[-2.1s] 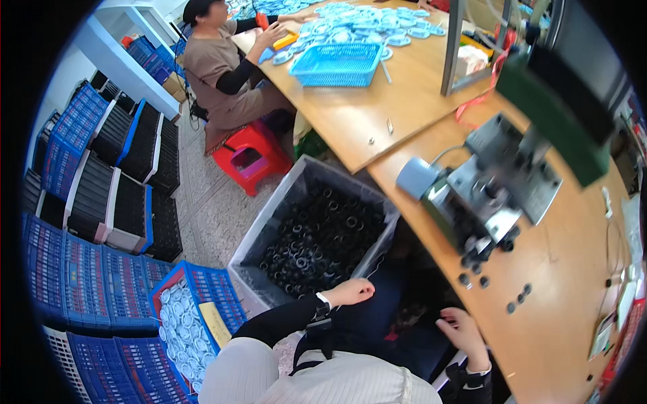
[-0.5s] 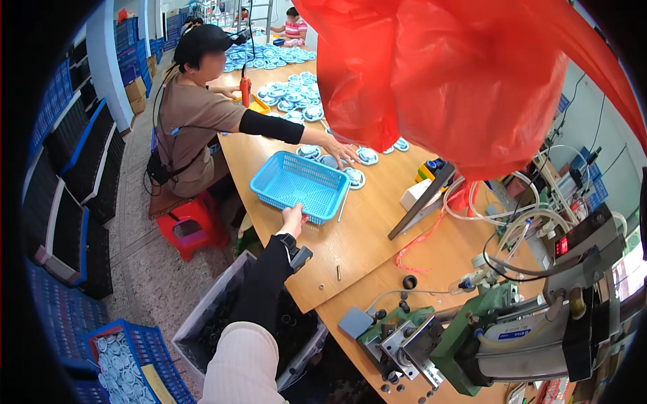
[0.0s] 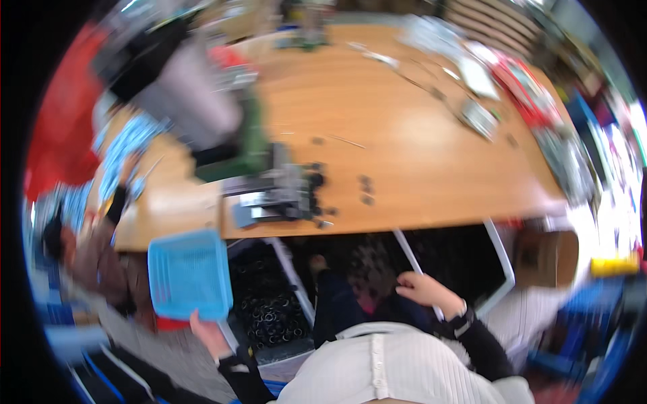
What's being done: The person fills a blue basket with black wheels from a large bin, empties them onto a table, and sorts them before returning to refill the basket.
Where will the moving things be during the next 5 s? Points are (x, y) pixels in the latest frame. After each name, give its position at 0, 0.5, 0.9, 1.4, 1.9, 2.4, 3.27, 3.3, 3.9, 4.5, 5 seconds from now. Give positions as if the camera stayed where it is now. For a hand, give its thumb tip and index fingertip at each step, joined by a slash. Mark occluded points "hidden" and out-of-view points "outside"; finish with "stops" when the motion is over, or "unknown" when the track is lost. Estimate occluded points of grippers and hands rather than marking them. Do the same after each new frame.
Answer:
blue plastic basket: (190, 275) (381, 283) (463, 316) (497, 324) (471, 300) (480, 255) (451, 275) (449, 279) (435, 284) stops
left hand: (195, 310)/(197, 301) (341, 288)/(345, 284) (428, 310)/(429, 310) (449, 318)/(444, 321) (458, 297)/(452, 297) (437, 275)/(432, 278) (420, 257)/(404, 249) (418, 256)/(402, 250) (429, 245)/(415, 237) (422, 254)/(413, 237) (429, 257)/(427, 252)
right hand: (398, 291)/(400, 282) (448, 334)/(450, 335) (457, 342)/(448, 337) (489, 346)/(493, 344) (484, 325)/(477, 321) (474, 277)/(491, 260) (466, 272)/(458, 263) (463, 277)/(453, 270) (446, 244)/(452, 241) (434, 260)/(439, 247) (447, 268)/(440, 261)

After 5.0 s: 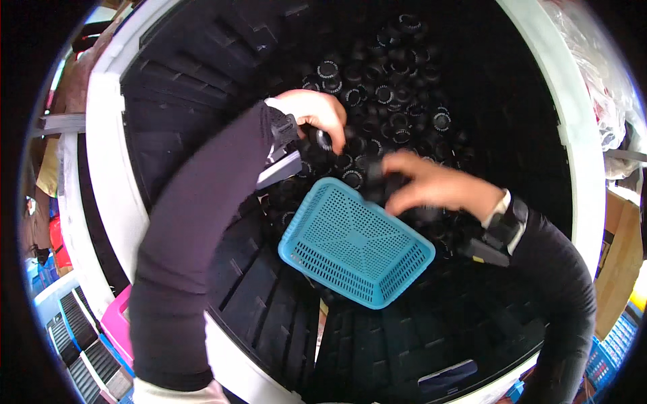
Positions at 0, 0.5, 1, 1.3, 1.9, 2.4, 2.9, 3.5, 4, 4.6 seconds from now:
handful of black wheels: hidden hidden hidden hidden (367, 148) (371, 142) (394, 163) (369, 240) hidden hidden
left hand: (330, 155)/(334, 141) (384, 175)/(383, 169) (379, 154)/(364, 130) (393, 130)/(366, 111) (362, 144)/(370, 121) (385, 140)/(382, 112) (391, 183)/(388, 124) (361, 237)/(366, 216) (355, 244)/(360, 240) (363, 85)/(341, 63)
right hand: (389, 210)/(373, 179) (436, 134)/(447, 131) (394, 126)/(395, 131) (419, 116)/(438, 122) (383, 125)/(384, 135) (381, 124)/(376, 128) (402, 159)/(402, 144) (368, 232)/(372, 228) (421, 49)/(426, 27) (439, 83)/(443, 78)

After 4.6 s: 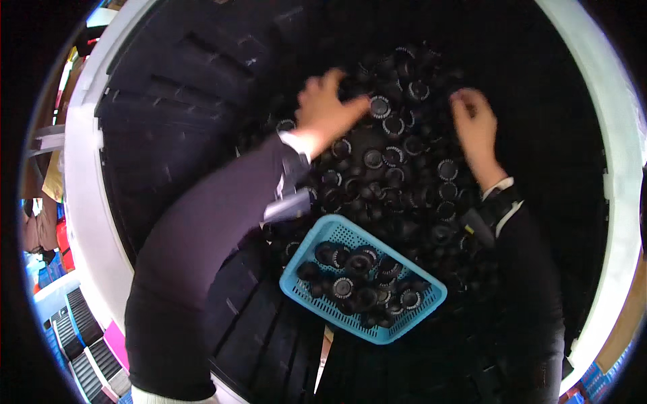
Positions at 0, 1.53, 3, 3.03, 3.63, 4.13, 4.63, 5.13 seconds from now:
handful of black wheels: hidden (395, 134) (402, 140) (410, 143) (360, 295) hidden hidden hidden
left hand: (364, 101)/(338, 75) (382, 121)/(347, 106) (390, 160)/(399, 113) (399, 156)/(401, 113) (374, 319)/(362, 268) (335, 267)/(341, 262) (330, 280)/(337, 271) (468, 205)/(450, 161)
right hand: (452, 98)/(457, 91) (434, 103)/(444, 111) (436, 102)/(410, 105) (443, 107)/(417, 109) (394, 270)/(386, 270) (452, 245)/(468, 245) (478, 226)/(487, 225) (506, 240)/(495, 245)

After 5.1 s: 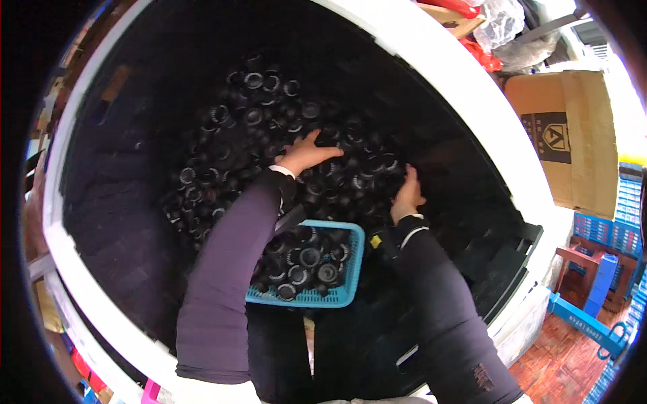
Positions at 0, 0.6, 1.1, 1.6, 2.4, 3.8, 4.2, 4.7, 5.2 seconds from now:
blue plastic basket: (301, 264) (301, 264) (301, 264) (301, 264) (306, 254) outside outside outside hidden
left hand: (341, 154)/(318, 130) (344, 195)/(345, 157) (313, 196)/(324, 173) (268, 275)/(290, 253) (252, 241)/(242, 213) unknown
right hand: (407, 162)/(409, 174) (380, 158)/(411, 176) (369, 176)/(376, 174) (333, 224)/(341, 211) (355, 233)/(351, 214) unknown

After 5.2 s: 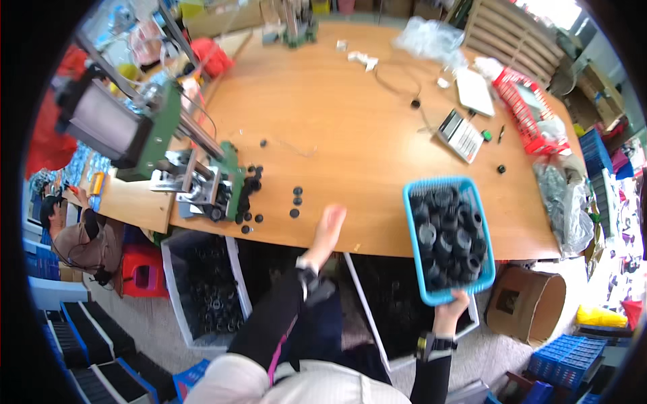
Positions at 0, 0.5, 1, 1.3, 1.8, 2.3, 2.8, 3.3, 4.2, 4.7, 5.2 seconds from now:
blue plastic basket: (449, 239) (448, 197) (443, 177) (377, 123) (377, 123) (377, 123) (377, 123) (377, 123) (425, 182) (424, 149) (431, 131)
black wheel: hidden hidden hidden hidden hidden hidden (328, 292) (347, 244) (373, 171) (378, 150) (392, 138)
left hand: (343, 208)/(342, 205) (349, 176)/(343, 163) (350, 279)/(354, 271) (334, 293)/(331, 289) (334, 305)/(334, 301) (319, 304)/(317, 301) (333, 297)/(332, 290) (355, 248)/(356, 234) (374, 178)/(378, 164) (381, 157)/(375, 135) (398, 148)/(387, 130)
right hand: (458, 288)/(463, 263) (447, 235)/(452, 217) (445, 215)/(441, 218) (441, 287)/(445, 280) (388, 400)/(389, 399) (385, 389)/(385, 388) (399, 394)/(399, 392) (426, 330)/(429, 327) (435, 210)/(435, 205) (438, 181)/(447, 177) (447, 169)/(472, 155)

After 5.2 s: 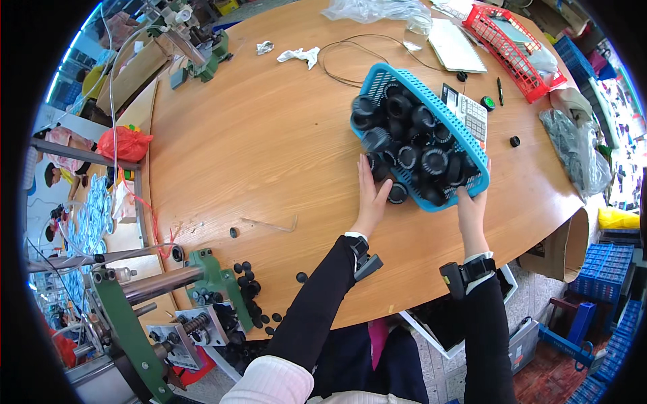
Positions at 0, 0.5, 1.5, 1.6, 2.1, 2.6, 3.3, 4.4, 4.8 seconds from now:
blue plastic basket: (423, 138) (411, 141) (387, 122) stops
black wheel: hidden hidden (238, 120) (238, 120) (238, 120) (262, 113) (283, 72) (339, 213) (339, 213)
black wheel: hidden hidden (139, 212) (153, 203) hidden hidden hidden (268, 160) (272, 163)
black wheel: hidden hidden (164, 223) (164, 223) hidden hidden hidden (260, 170) (264, 176)
left hand: (390, 180)/(364, 156) (319, 194)/(297, 179) (151, 210)/(138, 208) (164, 201)/(152, 198) (168, 219)/(159, 223) (187, 234)/(182, 240) (180, 265)/(180, 266) (287, 183)/(278, 158) (256, 191)/(239, 175)
right hand: (459, 190)/(484, 160) (444, 195)/(456, 178) (392, 273)/(416, 249) (401, 266)/(420, 246) (288, 163)/(292, 130) (271, 126)/(262, 114) (291, 78)/(280, 69) (351, 227)/(333, 202) (346, 230)/(331, 200)

